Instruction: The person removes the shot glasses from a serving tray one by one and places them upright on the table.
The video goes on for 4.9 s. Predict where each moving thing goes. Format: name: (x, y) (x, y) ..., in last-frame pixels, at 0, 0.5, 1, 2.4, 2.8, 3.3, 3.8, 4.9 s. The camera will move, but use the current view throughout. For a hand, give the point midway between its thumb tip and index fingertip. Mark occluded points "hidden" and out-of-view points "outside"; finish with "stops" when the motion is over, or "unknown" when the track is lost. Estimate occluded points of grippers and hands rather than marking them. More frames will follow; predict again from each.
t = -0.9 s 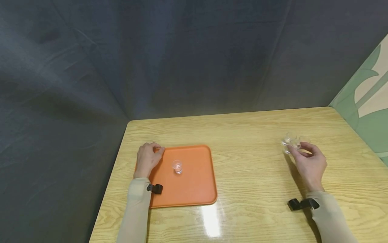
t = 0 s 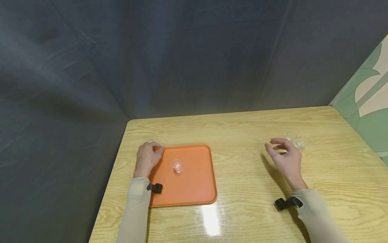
clear shot glass: (178, 167) (178, 167) (178, 167) (178, 167) (178, 167) (178, 166) (177, 166) (187, 161)
right hand: (272, 143) (253, 146) (234, 151) (191, 165) (183, 165) (181, 165) (181, 166) (190, 159)

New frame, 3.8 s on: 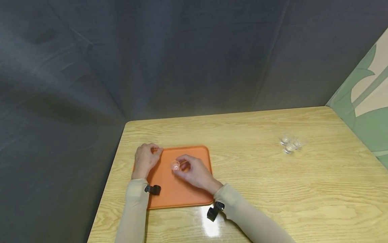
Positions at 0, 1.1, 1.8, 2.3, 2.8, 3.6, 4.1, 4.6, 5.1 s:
clear shot glass: (176, 167) (186, 162) (196, 158) (205, 156) (215, 153) (234, 149) (249, 145) (262, 142) (274, 141)
right hand: (179, 167) (188, 160) (199, 154) (209, 152) (219, 150) (239, 145) (255, 141) (269, 139) (281, 137)

